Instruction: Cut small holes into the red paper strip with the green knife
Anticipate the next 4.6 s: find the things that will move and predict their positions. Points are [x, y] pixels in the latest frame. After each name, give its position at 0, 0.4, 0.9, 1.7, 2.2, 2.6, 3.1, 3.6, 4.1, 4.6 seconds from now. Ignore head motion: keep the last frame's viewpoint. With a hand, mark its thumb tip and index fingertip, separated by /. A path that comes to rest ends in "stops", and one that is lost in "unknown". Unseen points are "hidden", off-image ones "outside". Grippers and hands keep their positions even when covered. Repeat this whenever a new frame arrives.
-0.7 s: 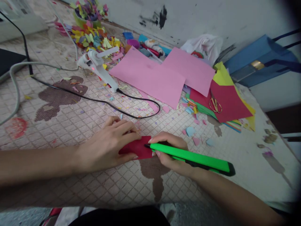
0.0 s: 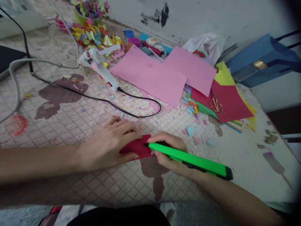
green utility knife: [189, 159] [189, 160] [189, 158] [189, 161] [191, 155] [189, 158] [188, 160] [190, 154] [194, 151] [196, 151]
red paper strip: [134, 148] [134, 149] [132, 151] [132, 151] [133, 153] [132, 153] [132, 153] [132, 154] [136, 157] [138, 163]
left hand: [136, 151]/[141, 140] [137, 151]/[141, 140] [136, 150]/[142, 139] [137, 151]/[142, 140] [135, 151]/[145, 138] [135, 151]/[145, 138] [136, 151]/[144, 140] [135, 152]/[145, 138] [133, 152]/[146, 139] [130, 187]/[146, 166]
right hand: [155, 149]/[148, 145] [155, 149]/[147, 146] [156, 148]/[149, 145] [156, 148]/[148, 145] [157, 149]/[150, 145] [156, 148]/[149, 145] [156, 148]/[149, 146] [157, 147]/[151, 143] [161, 144]/[156, 137] [162, 142]/[158, 137]

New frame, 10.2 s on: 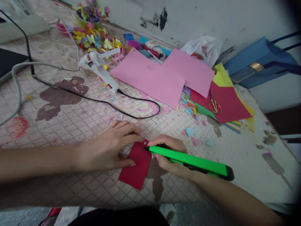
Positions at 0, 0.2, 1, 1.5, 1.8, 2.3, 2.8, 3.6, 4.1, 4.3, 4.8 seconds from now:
red paper strip: [135, 163] [136, 163] [136, 162] [137, 162] [137, 161] [143, 160] stops
left hand: [134, 159]/[144, 144] [133, 158]/[143, 144] [132, 158]/[136, 147] [133, 159]/[140, 142] [135, 154]/[141, 140] [133, 156]/[135, 144] [135, 158]/[140, 142] [134, 158]/[138, 143] stops

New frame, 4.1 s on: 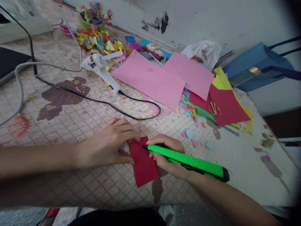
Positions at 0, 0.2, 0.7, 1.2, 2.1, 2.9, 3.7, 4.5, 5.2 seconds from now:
green utility knife: [187, 160] [186, 161] [185, 163] [187, 164] [185, 164] [187, 164] [192, 166] [186, 165] [187, 165]

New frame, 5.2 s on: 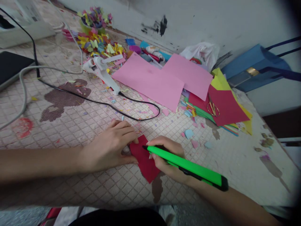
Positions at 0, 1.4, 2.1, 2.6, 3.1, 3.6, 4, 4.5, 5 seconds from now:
green utility knife: [186, 164] [186, 161] [185, 160] [184, 161] [183, 161] [185, 155] [183, 157] stops
left hand: [139, 158]/[133, 147] [137, 157]/[145, 142] [134, 154]/[144, 143] [134, 152]/[132, 153] stops

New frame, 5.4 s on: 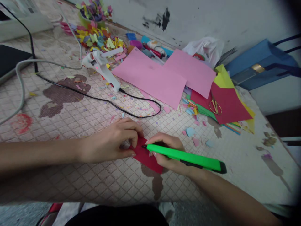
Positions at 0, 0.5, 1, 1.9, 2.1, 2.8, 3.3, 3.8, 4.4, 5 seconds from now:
left hand: [134, 150]/[133, 151] [134, 151]/[133, 151] [134, 155]/[133, 150] [135, 154]/[132, 151] [134, 154]/[132, 151] [135, 159]/[135, 148] [135, 155]/[135, 148] stops

